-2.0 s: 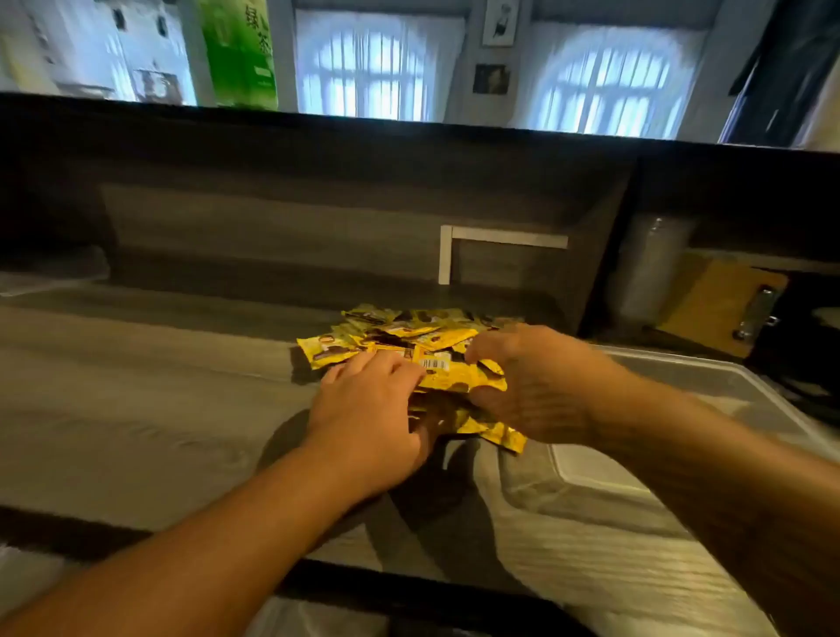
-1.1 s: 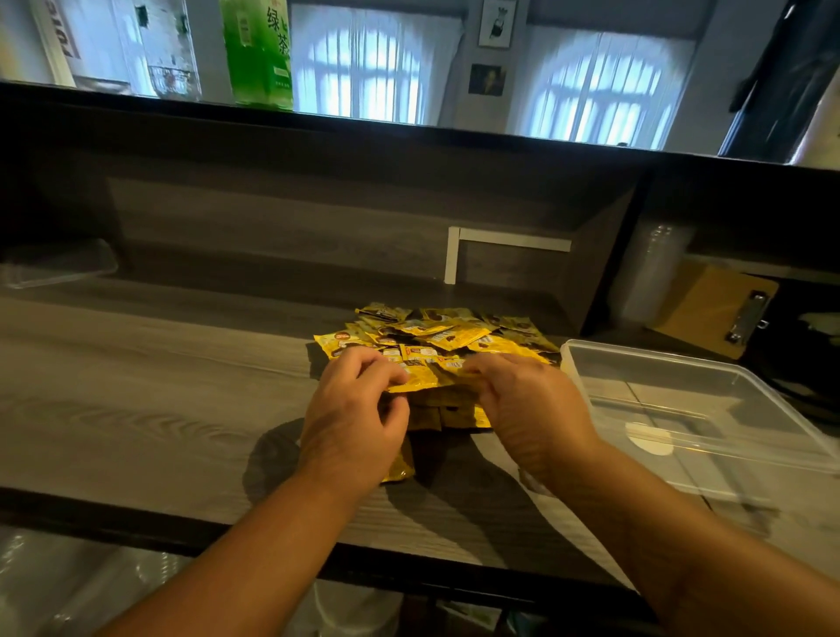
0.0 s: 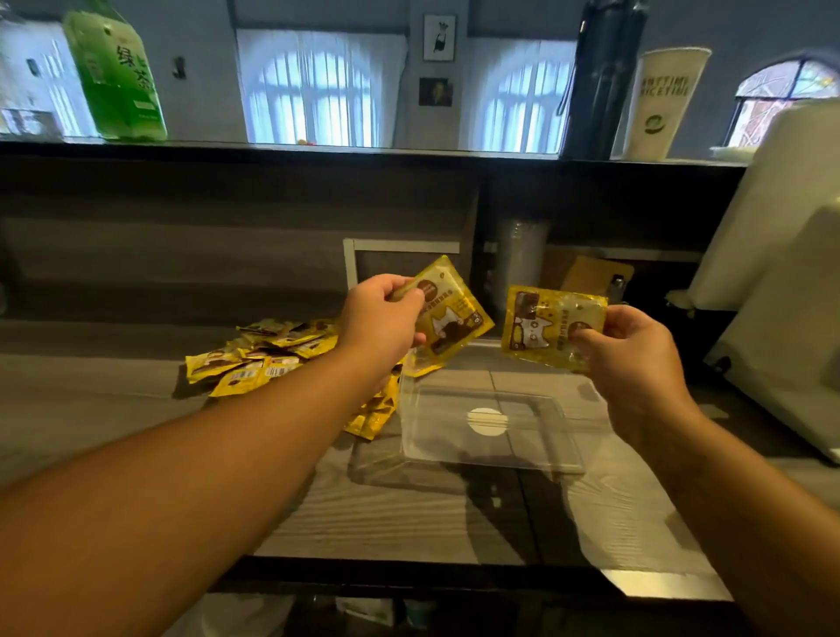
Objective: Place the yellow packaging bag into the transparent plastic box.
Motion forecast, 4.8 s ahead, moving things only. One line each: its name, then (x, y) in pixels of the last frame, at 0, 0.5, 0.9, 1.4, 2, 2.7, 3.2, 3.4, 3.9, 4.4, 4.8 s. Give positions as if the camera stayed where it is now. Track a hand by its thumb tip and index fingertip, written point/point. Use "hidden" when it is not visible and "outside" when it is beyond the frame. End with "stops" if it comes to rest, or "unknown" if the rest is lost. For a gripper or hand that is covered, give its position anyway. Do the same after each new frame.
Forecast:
yellow snack packet: (440, 313) (438, 355) (429, 360) (420, 358) stops
yellow snack packet: (554, 327) (514, 348) (467, 355) (447, 364) stops
yellow snack packet: hidden hidden hidden hidden hidden (314, 348) (254, 328) (251, 345) (288, 315) (480, 325) (490, 369)
yellow snack packet: hidden hidden hidden hidden hidden (336, 349) (318, 349) (313, 343) (387, 308) (565, 312) (554, 331)
left hand: (414, 286)/(416, 278) (435, 332)/(440, 324) (437, 332)/(439, 324) (369, 320)/(376, 301) (326, 343)/(334, 325) (309, 357)/(309, 369) (226, 307)/(228, 286) (214, 328)/(223, 305) (272, 289)/(261, 275) (472, 302)/(473, 288) (499, 339)/(497, 325)
right hand: (573, 322)/(576, 305) (525, 329)/(519, 320) (466, 338)/(462, 328) (453, 334)/(440, 299) (459, 342)/(441, 330) (358, 365)/(335, 343) (353, 363)/(340, 340) (347, 351)/(334, 336) (415, 279)/(407, 259) (591, 286)/(593, 264) (552, 321)/(563, 281)

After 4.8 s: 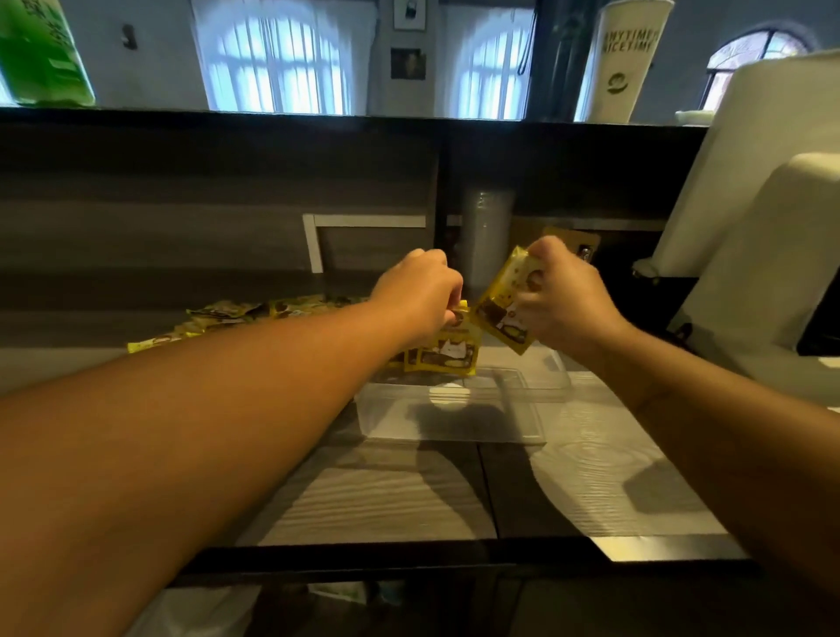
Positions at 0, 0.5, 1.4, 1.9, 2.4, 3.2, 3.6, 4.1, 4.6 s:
yellow snack packet: (512, 299) (491, 340) stops
yellow snack packet: hidden hidden hidden hidden (192, 398) (251, 298) (383, 297) (407, 343) (399, 345)
yellow snack packet: hidden hidden hidden (250, 362) (275, 345) (373, 295) (503, 285) (476, 329) (447, 339)
left hand: (460, 312)/(458, 297) (445, 342)/(454, 306) (324, 311)/(327, 271) (220, 390)/(224, 347) (207, 390)/(218, 358) (232, 285)/(227, 259) (367, 272)/(370, 260) (392, 317)/(397, 295) (404, 340)/(420, 301)
right hand: (512, 291)/(523, 249) (489, 325)/(481, 306) (364, 317)/(347, 273) (260, 397)/(240, 372) (282, 330)/(277, 315) (390, 291)/(396, 231) (521, 257)/(533, 234) (488, 302)/(488, 294) (450, 318)/(451, 310)

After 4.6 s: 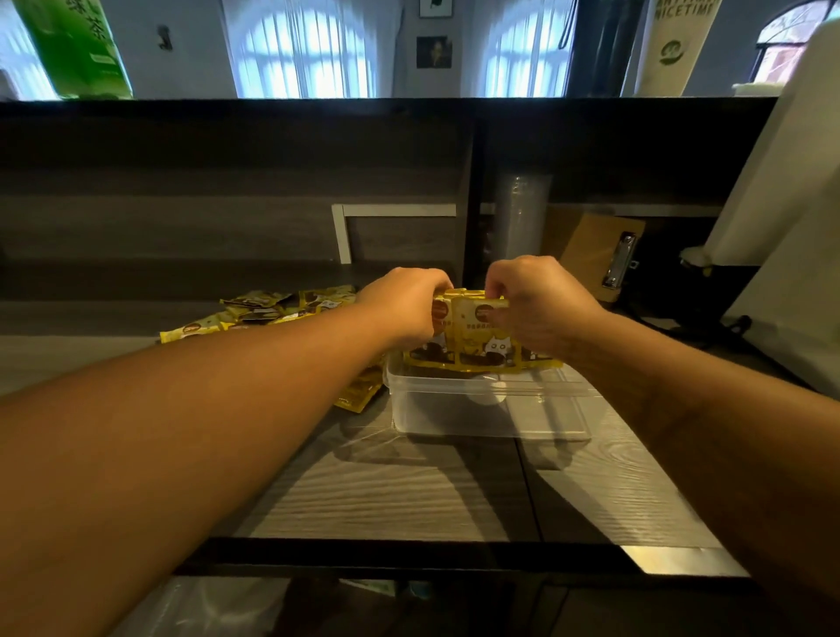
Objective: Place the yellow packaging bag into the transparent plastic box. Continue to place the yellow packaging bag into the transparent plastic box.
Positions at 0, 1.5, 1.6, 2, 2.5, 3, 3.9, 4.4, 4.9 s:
yellow snack packet: hidden (197, 438) (197, 438) (206, 452) (210, 447) (218, 418) (378, 278) (512, 330) (509, 336)
yellow snack packet: hidden hidden hidden (238, 418) (234, 414) (235, 412) (487, 258) (608, 271) (556, 323)
left hand: (436, 332)/(453, 291) (204, 453)/(215, 397) (207, 457)/(220, 396) (191, 420)/(206, 410) (223, 445)/(226, 438) (212, 441)/(222, 416) (340, 248)/(360, 242) (510, 314)/(512, 285) (503, 340)/(511, 291)
right hand: (486, 309)/(487, 300) (260, 417)/(273, 373) (262, 416)/(273, 376) (260, 414)/(280, 384) (280, 401)/(287, 404) (288, 351)/(291, 340) (520, 262)/(538, 223) (623, 266)/(633, 226) (554, 318)/(546, 287)

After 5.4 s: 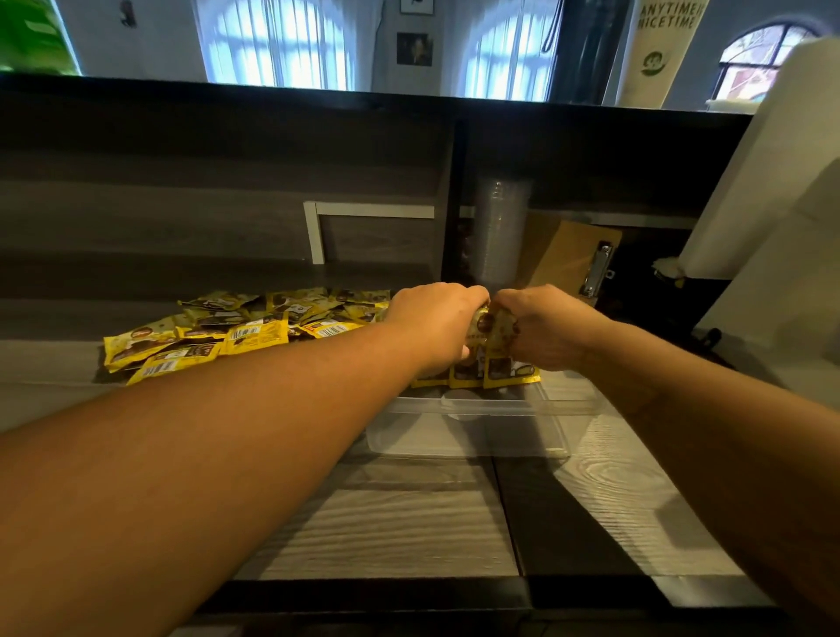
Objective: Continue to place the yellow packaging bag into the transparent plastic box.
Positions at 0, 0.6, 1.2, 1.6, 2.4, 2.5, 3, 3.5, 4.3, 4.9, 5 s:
yellow snack packet: hidden hidden hidden (180, 381) (197, 331) (228, 313) (415, 298) (410, 353) (397, 366) (393, 359) (393, 357)
yellow snack packet: hidden hidden (233, 347) (226, 360) (310, 284) (361, 276) (541, 274) (514, 327) (444, 347) (451, 349) (452, 350)
left hand: (471, 344)/(484, 299) (325, 305)/(329, 259) (214, 394)/(209, 351) (197, 396)/(200, 347) (179, 325)/(200, 294) (207, 303)/(224, 277) (397, 277)/(404, 252) (427, 326)/(435, 282) (413, 348)/(428, 298) (285, 342)/(285, 283) (243, 376)/(240, 310)
right hand: (501, 339)/(496, 320) (376, 319)/(363, 251) (217, 376)/(228, 332) (232, 339)/(239, 344) (347, 270)/(337, 242) (396, 267)/(390, 235) (574, 269)/(589, 229) (518, 312)/(531, 264) (431, 358)/(433, 289) (307, 334)/(280, 279) (261, 360)/(227, 311)

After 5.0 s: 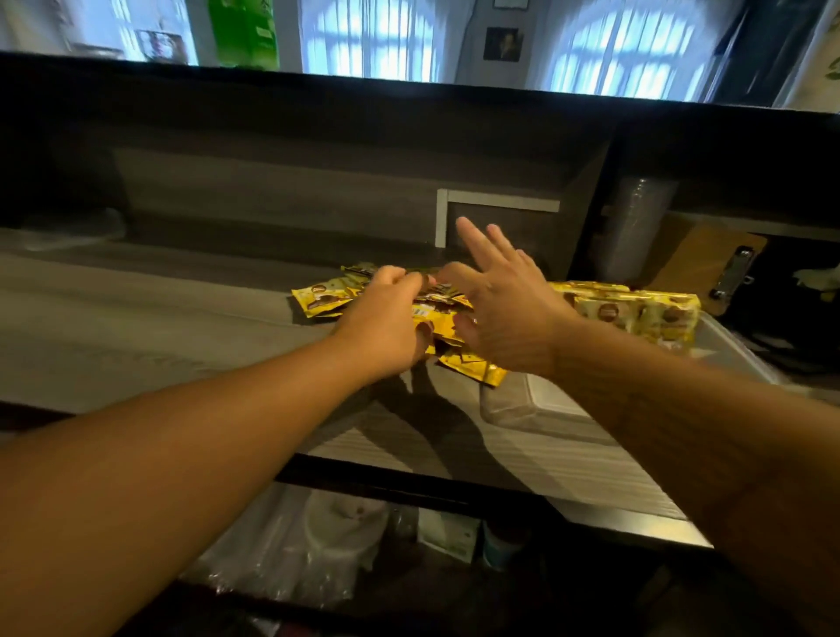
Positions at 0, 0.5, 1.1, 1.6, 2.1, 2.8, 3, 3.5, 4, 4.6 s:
yellow snack packet: hidden (365, 322) (382, 339) (407, 320) (585, 270) (644, 342) (637, 346) (622, 337) hidden hidden
yellow snack packet: hidden (421, 315) (439, 318) (483, 287) (771, 235) (781, 302) (746, 306) (681, 337) (678, 351) (696, 341)
left hand: (430, 329)/(428, 275) (385, 366)/(375, 321) (375, 365)/(382, 335) (390, 317)/(401, 302) (565, 249)/(576, 240) (656, 321)/(658, 292) (659, 343)/(658, 285) (625, 347)/(644, 292) (639, 313)/(642, 259) (413, 359)/(412, 301)
right hand: (457, 315)/(432, 272) (431, 351)/(424, 316) (466, 305)/(460, 297) (518, 265)/(516, 256) (822, 222)/(821, 211) (785, 286)/(803, 270) (735, 295)/(748, 268) (667, 326)/(677, 290) (656, 328)/(640, 274) (468, 355)/(436, 297)

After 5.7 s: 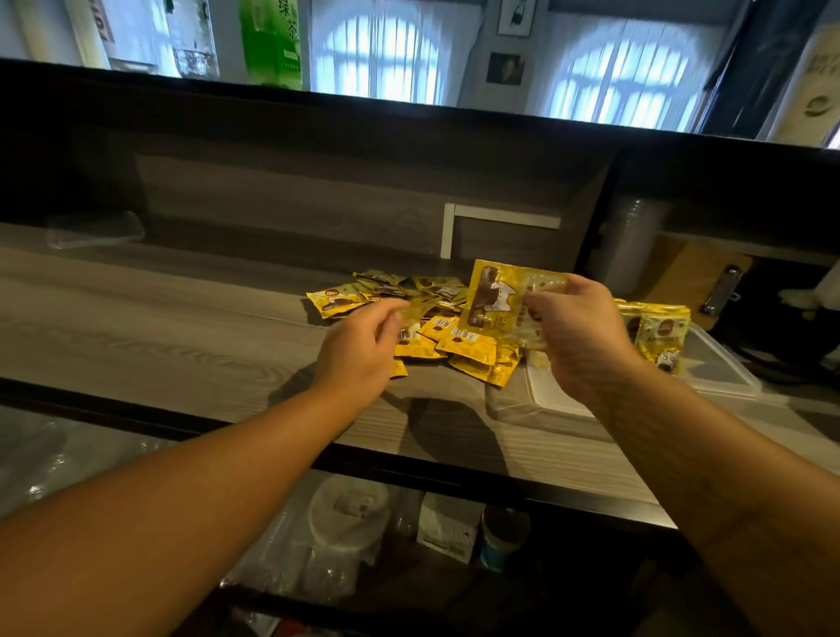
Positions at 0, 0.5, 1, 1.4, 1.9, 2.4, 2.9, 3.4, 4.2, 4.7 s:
yellow snack packet: (411, 313) (484, 285) (567, 327) (546, 349) (544, 343) (530, 357) (530, 345) (530, 332) (530, 332) hidden
yellow snack packet: (513, 303) (613, 293) (711, 291) (673, 308) (595, 340) (574, 336) (573, 340) (572, 345) (572, 345) hidden
yellow snack packet: hidden hidden hidden hidden hidden hidden (395, 355) (354, 355) (323, 337) (435, 317)
yellow snack packet: hidden hidden hidden hidden hidden hidden hidden (423, 344) (453, 326) (550, 300)
left hand: (397, 313)/(406, 302) (448, 255)/(457, 265) (577, 307)/(571, 289) (563, 336)/(569, 287) (546, 348)/(558, 295) (549, 350)/(560, 292) (442, 300)/(451, 256) (376, 382)/(374, 329) (317, 348)/(337, 325) (412, 310)/(412, 286)
right hand: (522, 298)/(520, 284) (628, 290)/(618, 277) (733, 279)/(719, 266) (681, 289)/(674, 289) (591, 335)/(585, 315) (559, 346)/(566, 288) (491, 329)/(461, 285) (433, 365)/(421, 329) (464, 320)/(466, 295) (566, 295)/(573, 268)

